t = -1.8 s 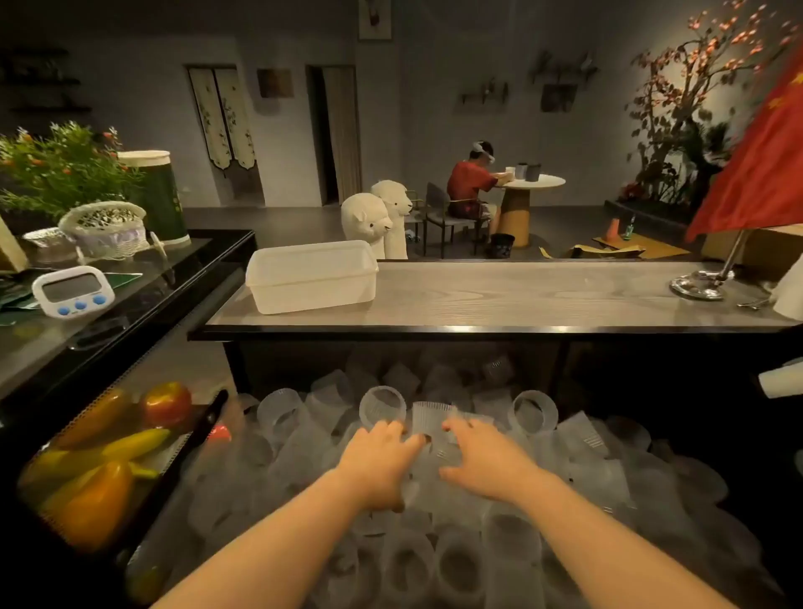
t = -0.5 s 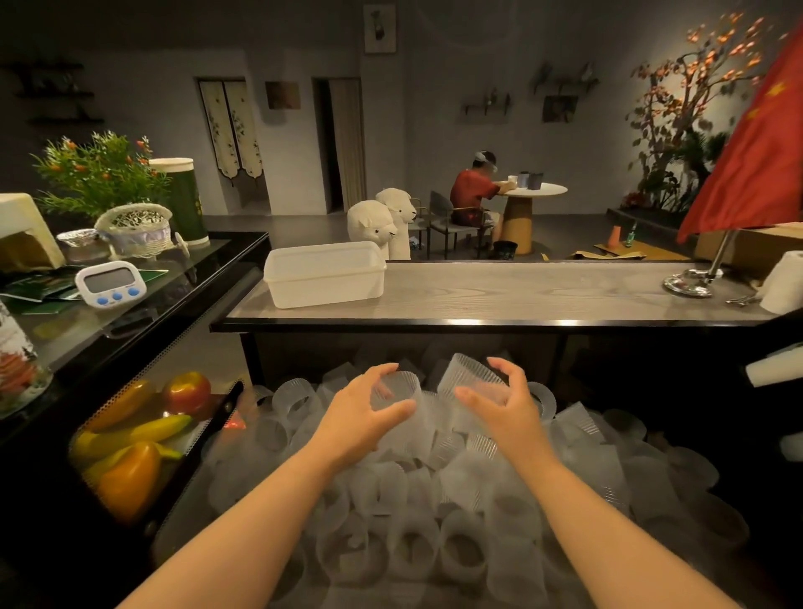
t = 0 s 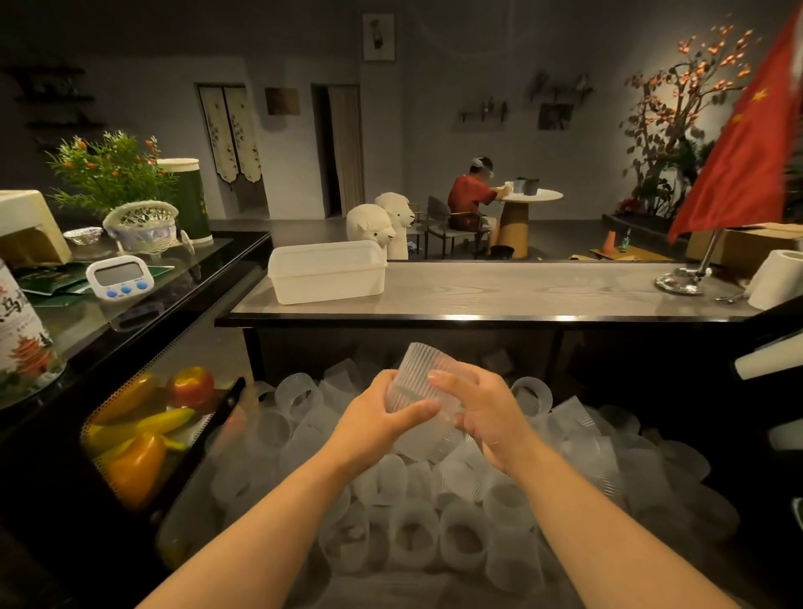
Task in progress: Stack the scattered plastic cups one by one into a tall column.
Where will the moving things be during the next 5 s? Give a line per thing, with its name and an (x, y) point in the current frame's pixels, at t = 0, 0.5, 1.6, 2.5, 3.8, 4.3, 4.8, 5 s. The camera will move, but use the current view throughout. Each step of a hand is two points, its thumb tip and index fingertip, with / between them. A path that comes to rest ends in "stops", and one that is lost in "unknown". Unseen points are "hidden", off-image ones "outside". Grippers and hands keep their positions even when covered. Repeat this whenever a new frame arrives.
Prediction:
translucent ribbed plastic cup: (409, 404) (410, 408) (420, 426) (427, 422) (441, 430) (429, 420) (437, 435) (436, 436)
translucent ribbed plastic cup: (427, 374) (416, 396) hidden hidden hidden hidden hidden hidden
translucent ribbed plastic cup: hidden hidden hidden hidden (457, 397) (444, 418) hidden hidden
translucent ribbed plastic cup: hidden hidden hidden hidden (509, 499) (509, 499) (512, 494) (513, 427)
left hand: (442, 402)/(419, 376) (437, 402)/(405, 347) (439, 462)/(416, 381) (444, 446)/(424, 397) (465, 460)/(425, 373) (447, 446)/(425, 382) (455, 468)/(425, 382) (452, 475)/(421, 385)
right hand: (429, 375)/(424, 363) (426, 369)/(406, 379) (470, 377)/(467, 365) (493, 468)/(502, 469) (470, 382)/(467, 386) (472, 407)/(459, 395) (538, 470)/(528, 472) (533, 416)/(522, 406)

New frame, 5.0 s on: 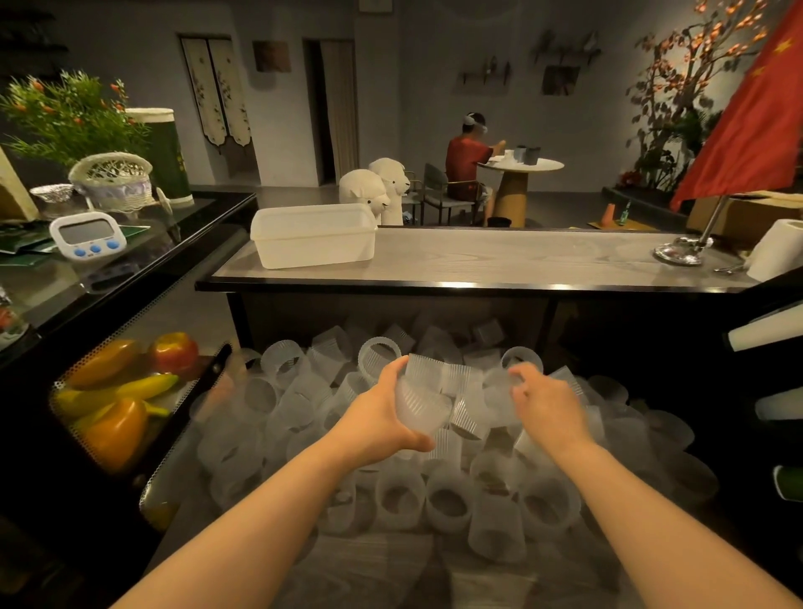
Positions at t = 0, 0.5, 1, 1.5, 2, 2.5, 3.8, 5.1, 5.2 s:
translucent ribbed plastic cup: (423, 403) (428, 401) (419, 389) (431, 390) (430, 406) (418, 396) (355, 371) (318, 374) (331, 373)
translucent ribbed plastic cup: (502, 396) (447, 381) hidden hidden hidden hidden hidden hidden hidden
translucent ribbed plastic cup: (497, 529) (497, 529) (497, 529) (494, 528) (486, 367) (429, 387) hidden hidden hidden
left hand: (437, 442)/(408, 352) (447, 440)/(415, 340) (439, 418)/(418, 351) (448, 422)/(425, 350) (443, 451)/(419, 358) (436, 427)/(418, 341) (372, 401)/(330, 326) (336, 409)/(298, 330) (349, 408)/(309, 328)
right hand: (522, 384)/(512, 375) (480, 381)/(451, 367) (486, 419)/(473, 417) (499, 503)/(495, 492) (515, 366)/(501, 355) (442, 381)/(423, 373) (383, 329)/(368, 321) (371, 299)/(375, 322) (364, 294)/(368, 319)

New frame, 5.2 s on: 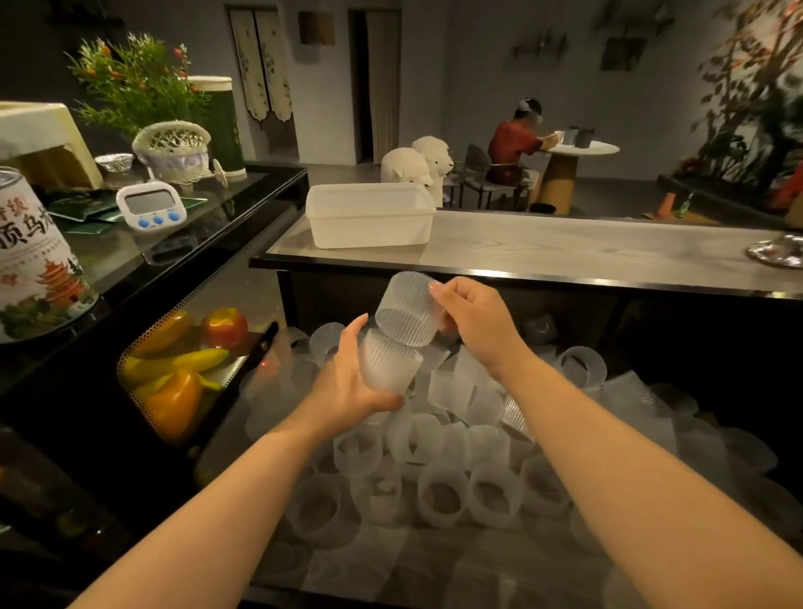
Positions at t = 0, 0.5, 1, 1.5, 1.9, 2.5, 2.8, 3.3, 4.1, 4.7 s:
translucent ribbed plastic cup: (389, 363) (418, 356) (409, 361) (425, 386) (438, 386) (402, 376) (397, 377) (415, 379) (381, 363) (376, 373)
translucent ribbed plastic cup: (409, 309) (426, 346) hidden hidden hidden hidden hidden hidden hidden hidden
translucent ribbed plastic cup: hidden hidden (478, 366) (466, 344) (451, 353) hidden hidden hidden hidden hidden
translucent ribbed plastic cup: hidden hidden hidden hidden hidden (451, 388) (445, 388) (435, 328) hidden hidden
left hand: (407, 401)/(366, 313) (437, 387)/(400, 299) (426, 388)/(393, 313) (440, 422)/(412, 332) (459, 421)/(420, 327) (419, 410)/(382, 331) (414, 409)/(375, 330) (430, 418)/(387, 328) (402, 397)/(353, 324) (392, 413)/(353, 329)
right hand: (432, 282)/(434, 309) (430, 320)/(414, 331) (486, 357)/(493, 338) (485, 321)/(476, 335) (461, 333)/(452, 338) (452, 374)/(458, 347) (446, 389)/(451, 392) (455, 304)/(447, 326) (432, 351)/(431, 350) (408, 410)/(428, 414)

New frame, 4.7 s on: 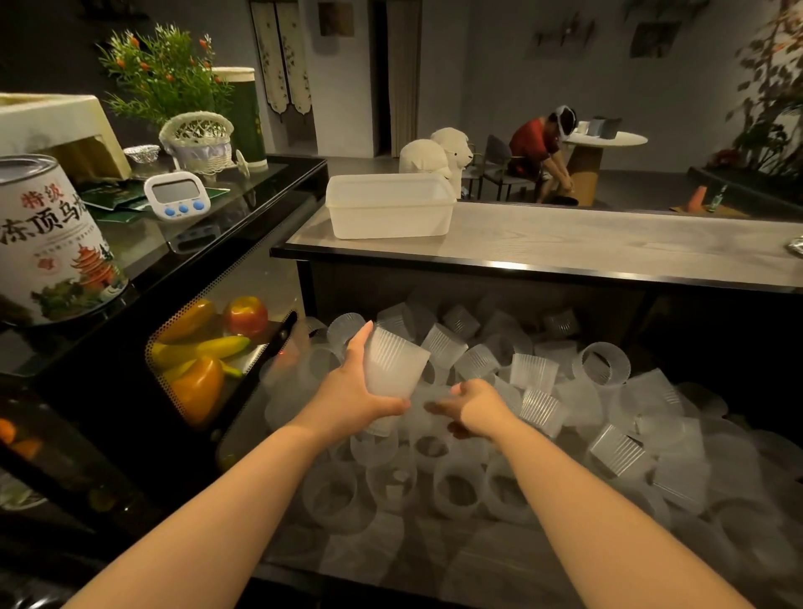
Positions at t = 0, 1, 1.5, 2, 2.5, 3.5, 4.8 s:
translucent ribbed plastic cup: (394, 363) (485, 344) (482, 342) (482, 360) (497, 368) (460, 355) (490, 420)
translucent ribbed plastic cup: (430, 409) (497, 326) hidden hidden hidden hidden hidden
translucent ribbed plastic cup: hidden hidden (545, 404) (532, 349) (529, 313) hidden hidden
left hand: (409, 404)/(371, 319) (506, 390)/(455, 281) (500, 383)/(458, 293) (496, 401)/(456, 307) (513, 423)/(462, 320) (492, 389)/(433, 325) (509, 468)/(483, 390)
right hand: (425, 402)/(445, 407) (538, 298)/(513, 318) (547, 392)/(557, 370) (534, 349)/(537, 344) (569, 293)/(546, 314) (524, 344)/(513, 324) (542, 363)/(543, 327)

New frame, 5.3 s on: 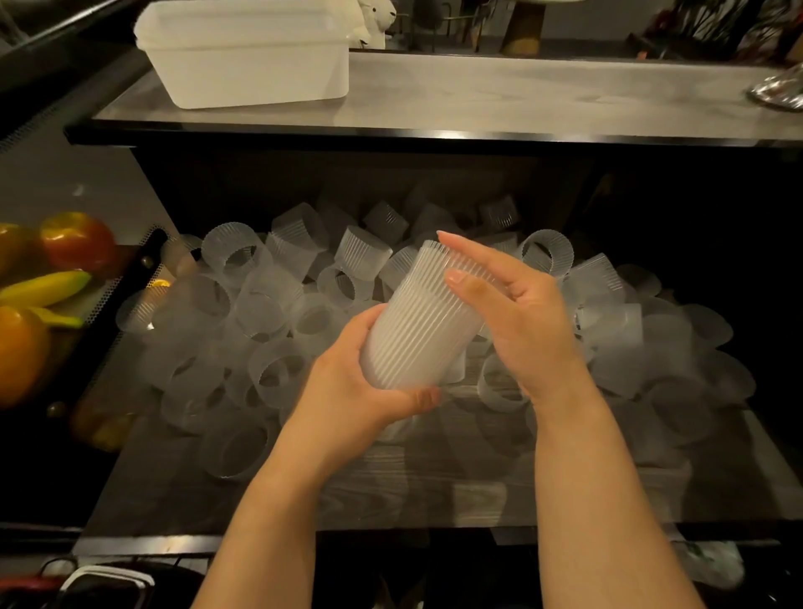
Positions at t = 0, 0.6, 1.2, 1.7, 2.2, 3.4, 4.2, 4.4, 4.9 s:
translucent ribbed plastic cup: (412, 342) (390, 310) (363, 306) (366, 322) (394, 330) (373, 308) (390, 328) (393, 331) (401, 320)
translucent ribbed plastic cup: hidden hidden (440, 290) (437, 261) (431, 251) hidden hidden hidden hidden
translucent ribbed plastic cup: hidden hidden hidden hidden (473, 314) (471, 312) (437, 244) (424, 249) (422, 279)
left hand: (444, 393)/(407, 303) (424, 361)/(374, 288) (393, 345)/(337, 286) (394, 364)/(345, 300) (421, 378)/(371, 299) (403, 354)/(351, 295) (419, 380)/(370, 309) (423, 388)/(374, 308) (428, 372)/(381, 307)
right hand: (447, 272)/(438, 231) (484, 243)/(440, 231) (415, 291)/(430, 283) (453, 235)/(451, 228) (457, 233)/(446, 207) (466, 301)/(469, 284) (474, 221)/(461, 211) (461, 235)/(449, 218) (473, 256)/(440, 244)

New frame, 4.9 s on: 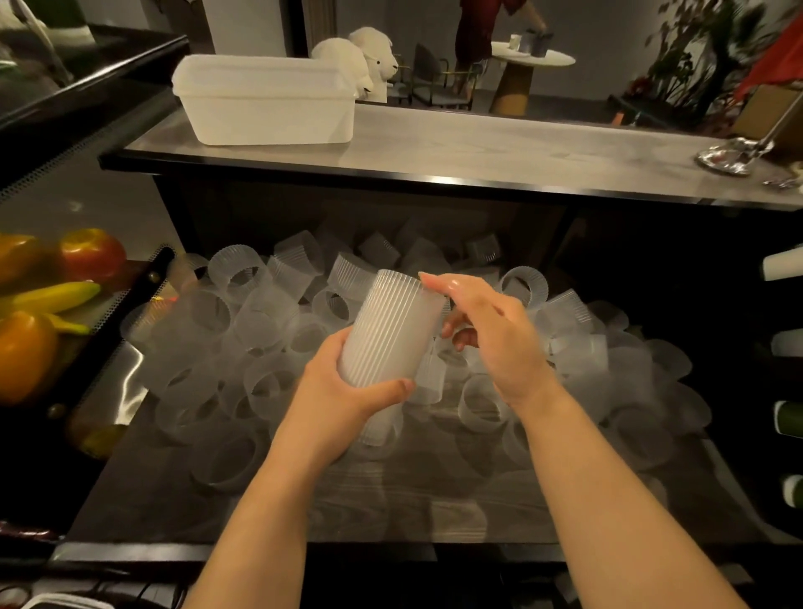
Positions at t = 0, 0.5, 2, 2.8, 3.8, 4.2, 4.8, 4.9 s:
translucent ribbed plastic cup: (389, 337) (381, 335) (435, 356) (452, 348) (487, 366) (503, 371) (465, 353) (464, 352)
translucent ribbed plastic cup: hidden (488, 351) (480, 295) hidden hidden hidden hidden hidden
translucent ribbed plastic cup: hidden hidden hidden (568, 317) (550, 301) (540, 330) hidden hidden
left hand: (411, 383)/(371, 325) (404, 380)/(363, 325) (454, 421)/(420, 333) (468, 404)/(435, 333) (500, 435)/(470, 339) (516, 436)/(488, 344) (477, 422)/(440, 332) (475, 426)/(438, 334)
right hand: (453, 283)/(425, 271) (482, 332)/(496, 317) (499, 295)/(479, 254) (565, 315)/(584, 317) (549, 310)/(535, 315) (540, 329)/(512, 333) (568, 400)/(556, 403) (564, 391)/(554, 395)

